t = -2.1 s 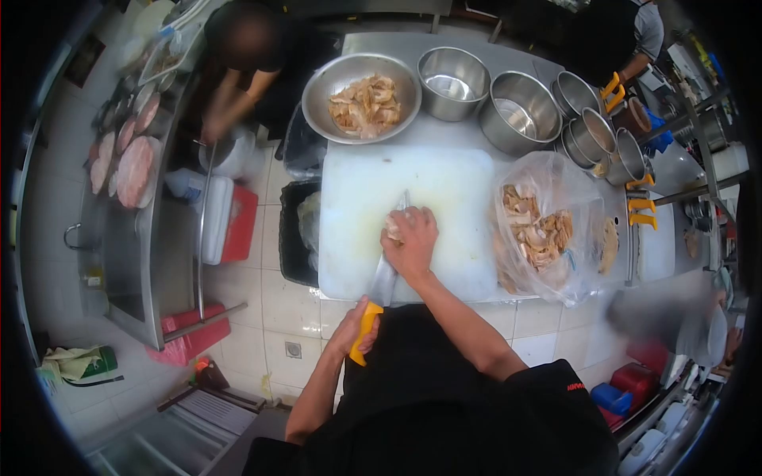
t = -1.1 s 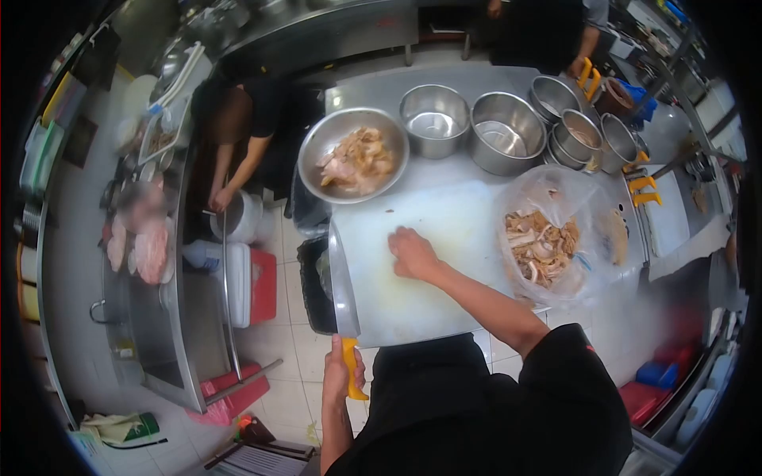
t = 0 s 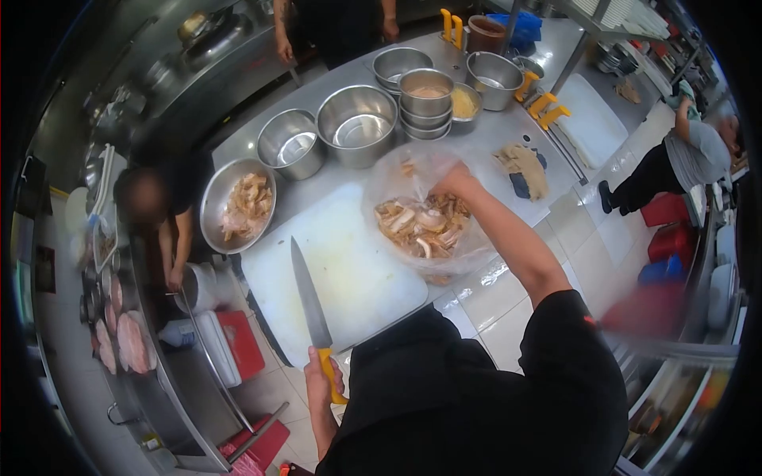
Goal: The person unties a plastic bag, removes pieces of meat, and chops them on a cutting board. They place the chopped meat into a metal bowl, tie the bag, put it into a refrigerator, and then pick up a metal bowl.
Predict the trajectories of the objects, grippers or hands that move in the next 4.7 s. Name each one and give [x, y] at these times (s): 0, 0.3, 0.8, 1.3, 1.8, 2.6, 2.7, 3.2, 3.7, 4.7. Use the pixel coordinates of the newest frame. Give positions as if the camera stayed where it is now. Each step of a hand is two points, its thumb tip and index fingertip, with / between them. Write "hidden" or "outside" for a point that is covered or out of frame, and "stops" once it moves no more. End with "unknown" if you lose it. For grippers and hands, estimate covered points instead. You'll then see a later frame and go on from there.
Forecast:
yellow-handled knife: [314, 319] [312, 322] [307, 331] [295, 336] [300, 334] [314, 287] [316, 284] [323, 298] [290, 315] [271, 305]
handful of cooked meat pieces: hidden hidden hidden [307, 290] [290, 297] [294, 290] [294, 290] [294, 290] [286, 291] [210, 251]
left hand: [308, 344]/[335, 364] [307, 348]/[335, 367] [301, 354]/[328, 370] [291, 355]/[319, 372] [303, 360]/[326, 377] [311, 315]/[319, 329] [311, 311]/[322, 330] [320, 318]/[327, 336] [281, 331]/[307, 354] [261, 319]/[290, 340]
right hand: [421, 186]/[424, 163] [415, 193]/[423, 168] [434, 162]/[436, 149] [327, 293]/[319, 273] [329, 297]/[317, 258] [352, 281]/[350, 259] [349, 281]/[350, 261] [279, 258]/[269, 232] [321, 286]/[317, 245] [238, 247]/[234, 233]

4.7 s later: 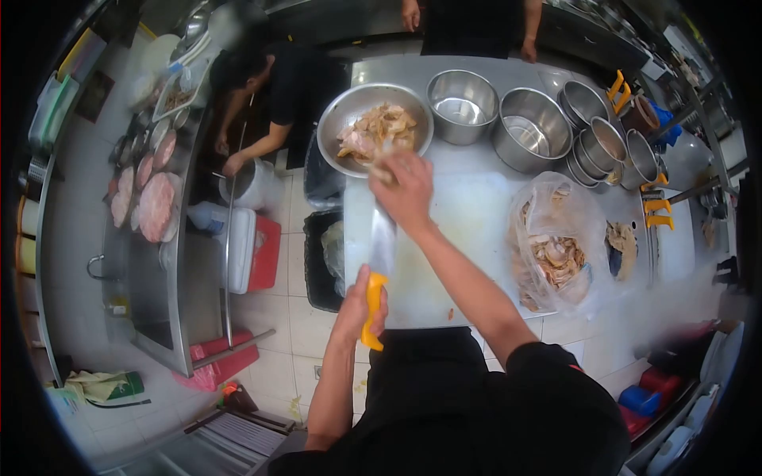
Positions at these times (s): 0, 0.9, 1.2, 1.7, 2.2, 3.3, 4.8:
yellow-handled knife: [381, 252] [320, 293] [317, 299] [360, 295] [408, 288] [365, 294] [400, 279]
large handful of cooked meat pieces: hidden hidden hidden hidden [530, 232] [416, 251] [420, 274]
left hand: [363, 262]/[381, 299] [305, 324]/[331, 350] [302, 331]/[326, 355] [337, 322]/[348, 350] [387, 315]/[390, 345] [354, 317]/[364, 345] [386, 309]/[382, 326]
right hand: [376, 173]/[383, 158] [435, 317]/[444, 262] [381, 215]/[405, 188] [552, 245]/[565, 226] [521, 243]/[520, 221] [427, 267]/[413, 226] [359, 210]/[352, 194]

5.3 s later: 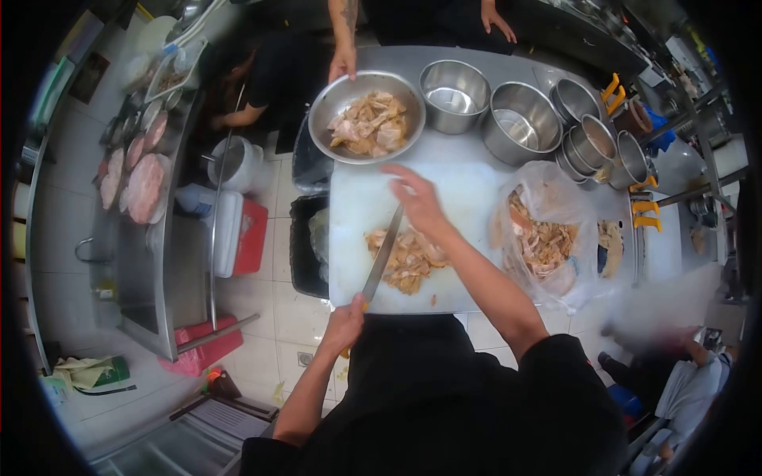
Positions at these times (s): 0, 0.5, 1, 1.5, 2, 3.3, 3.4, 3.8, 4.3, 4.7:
yellow-handled knife: [375, 276] [415, 266] [421, 272] [424, 256] [349, 297] [323, 284] [330, 291] [365, 294] [341, 227] [342, 257]
large handful of cooked meat pieces: [405, 256] [409, 252] [417, 255] [406, 256] [390, 244] [363, 129] [363, 129] [363, 129] hidden hidden
left hand: [357, 292]/[362, 322] [400, 300]/[394, 315] [411, 304]/[403, 323] [417, 280]/[410, 301] [332, 314]/[351, 342] [307, 303]/[323, 333] [314, 310]/[329, 339] [347, 307]/[365, 334] [323, 237]/[344, 274] [317, 281]/[337, 315]
right hand: [388, 183]/[384, 169] [450, 256]/[450, 234] [455, 253]/[459, 230] [437, 263]/[439, 250] [379, 275]/[400, 217] [395, 208]/[412, 169] [402, 283]/[431, 228] [353, 228]/[364, 206] [344, 107]/[353, 98] [523, 244]/[522, 240]

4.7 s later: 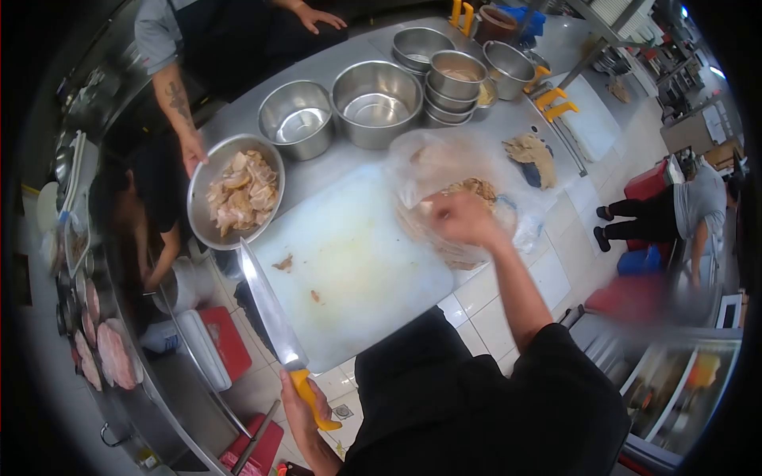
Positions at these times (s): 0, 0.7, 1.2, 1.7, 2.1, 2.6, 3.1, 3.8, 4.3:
yellow-handled knife: [282, 336] [308, 327] [307, 336] [305, 342] [296, 347] [322, 321] [344, 301] [345, 310] [365, 304]
long browned piece of meat: hidden [478, 192] [481, 193] [498, 196] [320, 273] [323, 287] [326, 285] [327, 289] [335, 285]
left hand: [275, 369]/[311, 386] [301, 353]/[334, 372] [301, 361]/[333, 378] [299, 367]/[332, 383] [295, 373]/[329, 385] [331, 354]/[346, 364] [347, 326]/[355, 337] [340, 326]/[352, 340] [368, 343]/[371, 356]
right hand: [438, 221]/[434, 217] [475, 250]/[462, 220] [482, 219]/[477, 201] [490, 193]/[490, 176] [320, 272]/[321, 258] [353, 267]/[347, 241] [364, 271]/[363, 265] [298, 239]/[282, 211] [380, 291]/[380, 272]

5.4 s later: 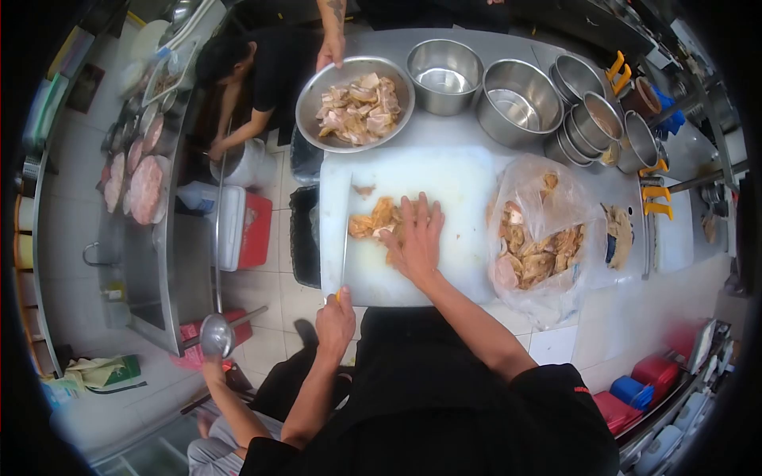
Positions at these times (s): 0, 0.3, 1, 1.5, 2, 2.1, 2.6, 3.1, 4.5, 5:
yellow-handled knife: [345, 256] [372, 267] [318, 198] [351, 297] [375, 277] [357, 245] [353, 236] [422, 243] [384, 264] [344, 274]
long browned piece of meat: [379, 221] [389, 214] [336, 104] [343, 109] hidden hidden hidden hidden hidden hidden
browned chunk of meat: hidden hidden hidden hidden hidden hidden [571, 248] [574, 238] [577, 267] [394, 239]
left hand: [345, 285]/[340, 301] [361, 288]/[369, 318] [307, 219]/[326, 254] [334, 319]/[351, 348] [355, 285]/[374, 317] [339, 256]/[361, 289] [338, 264]/[352, 294] [399, 268]/[401, 301] [368, 285]/[378, 314] [337, 299]/[348, 325]
right hand: [380, 233]/[406, 198] [369, 226]/[383, 202] [335, 88]/[338, 79] [379, 241]/[381, 214] [364, 204]/[367, 192] [345, 150]/[345, 139] [500, 226]/[500, 234] [525, 245]/[548, 226] [538, 258]/[548, 242] [412, 239]/[415, 202]

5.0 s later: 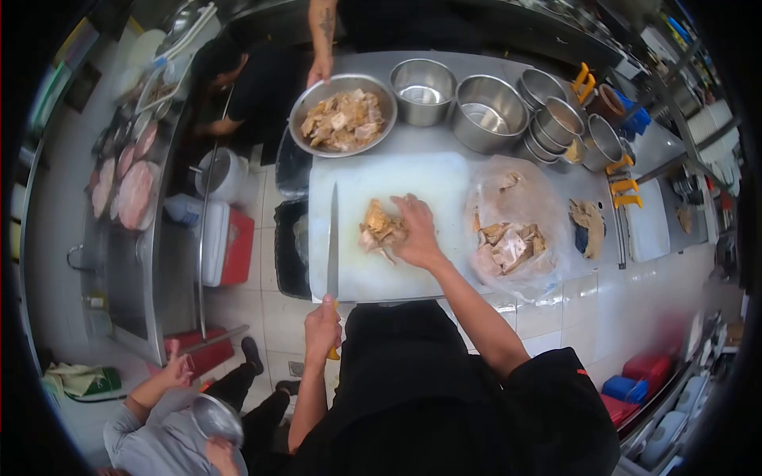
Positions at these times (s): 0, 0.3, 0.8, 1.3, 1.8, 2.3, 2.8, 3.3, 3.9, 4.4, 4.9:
yellow-handled knife: [332, 269] [349, 270] [355, 234] [367, 261] [356, 239] [336, 296] [359, 283] [332, 201] [330, 280] [353, 264] [316, 228]
browned chunk of meat: [381, 227] [374, 222] [381, 225] [381, 225] [381, 225] [371, 234] [356, 235] [331, 116] [338, 123] hidden hidden
left hand: [326, 293]/[337, 321] [341, 293]/[349, 319] [341, 275]/[343, 296] [358, 280]/[352, 302] [337, 261]/[340, 295] [320, 313]/[336, 342] [342, 296]/[357, 327] [314, 206]/[334, 240] [315, 300]/[335, 328] [338, 272]/[357, 302] [306, 253]/[321, 282]
right hand: [395, 234]/[398, 199] [389, 224]/[391, 202] [413, 223]/[411, 213] [364, 164]/[369, 132] [405, 153]/[404, 138] [370, 251]/[375, 213] [357, 242]/[360, 223] [329, 121]/[333, 107] [362, 205]/[360, 190] [347, 190]/[344, 183] [413, 218]/[423, 221]

